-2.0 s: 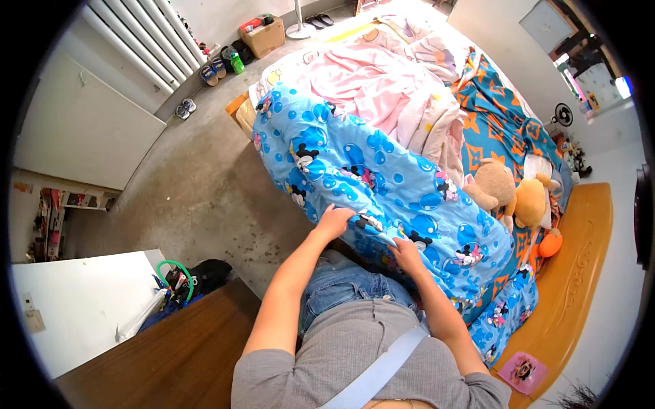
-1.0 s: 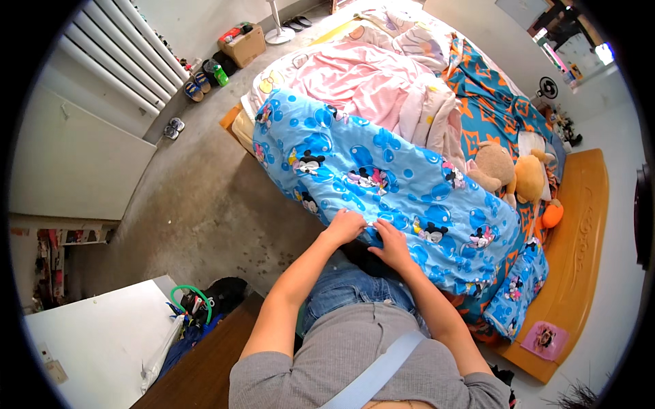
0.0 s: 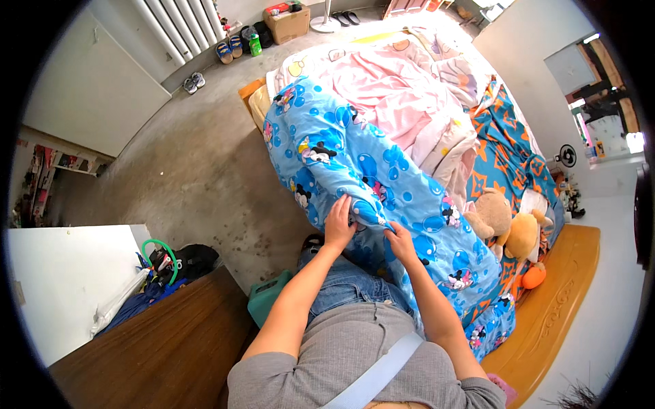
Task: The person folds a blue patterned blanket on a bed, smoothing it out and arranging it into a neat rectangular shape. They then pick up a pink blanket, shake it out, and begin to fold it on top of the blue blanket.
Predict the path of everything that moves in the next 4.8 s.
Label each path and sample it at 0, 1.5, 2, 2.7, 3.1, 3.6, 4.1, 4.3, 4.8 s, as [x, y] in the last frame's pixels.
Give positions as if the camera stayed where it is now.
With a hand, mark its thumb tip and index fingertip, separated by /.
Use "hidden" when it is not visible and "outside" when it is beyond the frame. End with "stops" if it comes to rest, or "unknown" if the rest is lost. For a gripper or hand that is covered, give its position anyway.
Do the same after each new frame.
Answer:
blue Mickey Mouse blanket: [383, 194] [365, 186] [361, 181] [364, 181] [361, 179] [353, 181] [356, 190] [354, 184] [359, 180]
left hand: [355, 222]/[349, 197] [321, 217]/[330, 217] [317, 203]/[321, 186] [315, 192]/[317, 170] [291, 171]/[299, 164] [280, 166]/[281, 166] [275, 193]/[276, 195] [276, 191]/[279, 191] [289, 180]/[295, 175]
right hand: [385, 231]/[384, 225] [333, 239]/[337, 216] [343, 208]/[345, 207] [355, 206]/[355, 207] [346, 208]/[348, 209] [329, 221]/[331, 219] [316, 238]/[316, 234] [307, 225]/[310, 213] [300, 186]/[300, 184]

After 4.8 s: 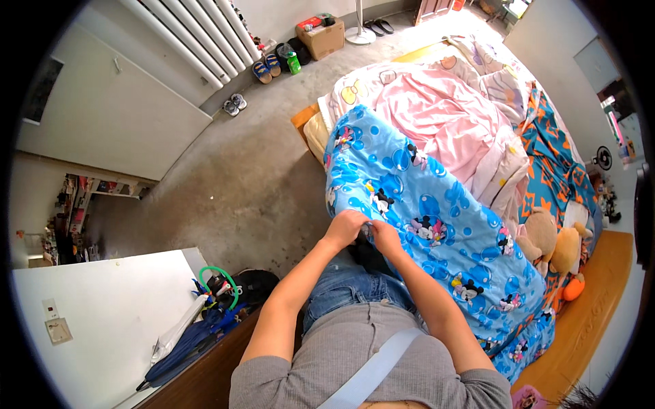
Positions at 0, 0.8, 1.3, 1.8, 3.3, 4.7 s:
blue Mickey Mouse blanket: [428, 222] [428, 219] [420, 215] [405, 204] [423, 205] [439, 199]
left hand: [362, 225]/[367, 219] [349, 223]/[350, 193] [334, 202]/[341, 199] [317, 200]/[319, 199] [338, 186]/[341, 170] [348, 133]/[357, 130]
right hand: [371, 228]/[370, 225] [385, 223]/[383, 219] [372, 233]/[370, 228] [349, 238]/[349, 236] [379, 149]/[391, 138] [374, 137]/[376, 126]

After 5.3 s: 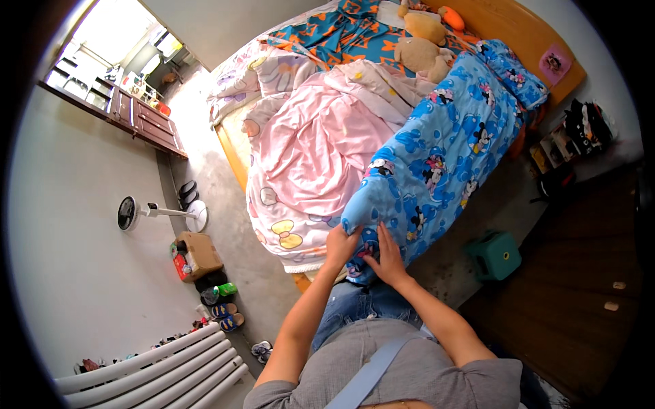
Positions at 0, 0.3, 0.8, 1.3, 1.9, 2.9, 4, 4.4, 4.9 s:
blue Mickey Mouse blanket: [435, 167] [439, 160] [440, 164] [433, 173] [405, 185] [396, 172] [381, 169] [367, 169] [377, 167]
left hand: [361, 227]/[355, 226] [373, 219]/[366, 214] [371, 224]/[374, 219] [347, 230]/[347, 231] [272, 181]/[289, 178] [322, 270]/[318, 253] [326, 233]/[319, 234] [333, 229]/[333, 224] [327, 245]/[315, 241]
right hand: [367, 256]/[380, 225] [376, 238]/[383, 211] [375, 239]/[380, 222] [363, 255]/[386, 237] [333, 249]/[338, 233] [364, 272]/[362, 262] [351, 268]/[352, 247] [351, 232]/[348, 213] [355, 231]/[354, 220]

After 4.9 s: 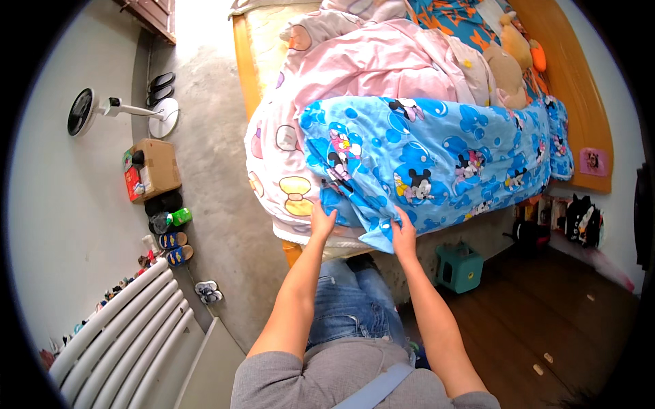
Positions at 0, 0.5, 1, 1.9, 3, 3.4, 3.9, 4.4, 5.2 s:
blue Mickey Mouse blanket: [435, 160] [435, 163] [436, 178] [461, 182] [473, 190] [475, 186] [483, 186] [511, 188] [537, 167]
left hand: [336, 210]/[320, 199] [334, 233]/[332, 232] [342, 262]/[343, 261] [349, 245]/[354, 223] [372, 212]/[376, 212] [390, 214]/[396, 213] [368, 199]/[388, 190] [466, 160]/[467, 161] [552, 142]/[559, 142]
right hand: [392, 221]/[394, 207] [389, 222]/[393, 212] [356, 251]/[358, 235] [392, 266]/[389, 248] [375, 291]/[411, 261] [384, 254]/[420, 236] [425, 260]/[430, 236] [473, 239]/[476, 226] [529, 190]/[532, 181]

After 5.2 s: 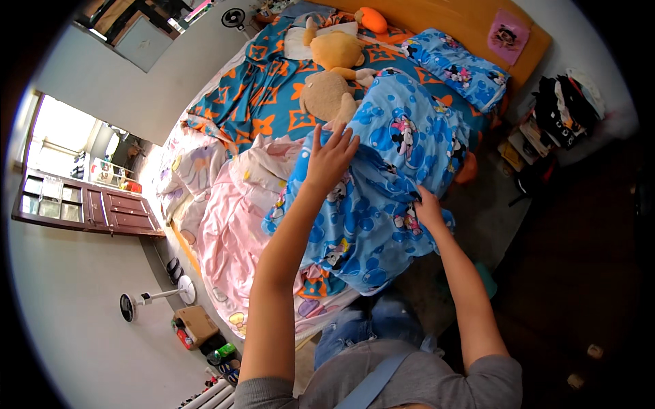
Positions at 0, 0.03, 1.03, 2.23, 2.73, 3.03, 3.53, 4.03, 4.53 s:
blue Mickey Mouse blanket: [379, 184] [379, 183] [363, 182] [368, 179] [372, 176] [373, 171] [378, 170] [376, 169] [370, 171]
left hand: [346, 156]/[355, 142] [347, 157]/[358, 139] [291, 214]/[284, 221] [333, 241]/[317, 221] [355, 243]/[335, 224] [359, 229]/[336, 210] [351, 203]/[335, 183] [333, 208]/[322, 190] [321, 214]/[311, 196]
right hand: [416, 200]/[414, 186] [416, 198]/[415, 185] [356, 224]/[370, 195] [386, 217]/[397, 196] [387, 202]/[393, 195] [394, 194]/[395, 186] [407, 190]/[407, 174] [407, 182]/[406, 166] [395, 199]/[385, 176]

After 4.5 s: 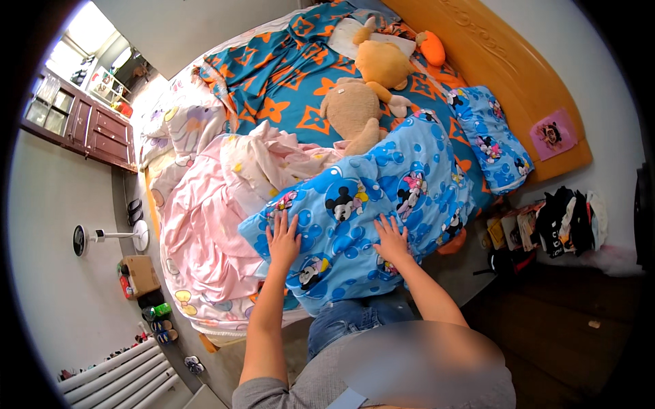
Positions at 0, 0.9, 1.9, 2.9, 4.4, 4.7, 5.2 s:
blue Mickey Mouse blanket: [363, 213] [377, 208] [399, 186] [414, 173] [407, 178] [410, 174] [392, 196]
left hand: [298, 236]/[296, 215] [361, 236]/[353, 214] [419, 204]/[415, 181] [399, 120]/[392, 123] [443, 183]/[441, 167] [457, 167]/[443, 162] [423, 194]/[417, 185]
right hand: [376, 247]/[376, 222] [400, 252]/[395, 228] [445, 182]/[452, 180] [447, 169]/[450, 167] [461, 180]/[458, 176] [457, 189]/[454, 180] [439, 224]/[436, 208]

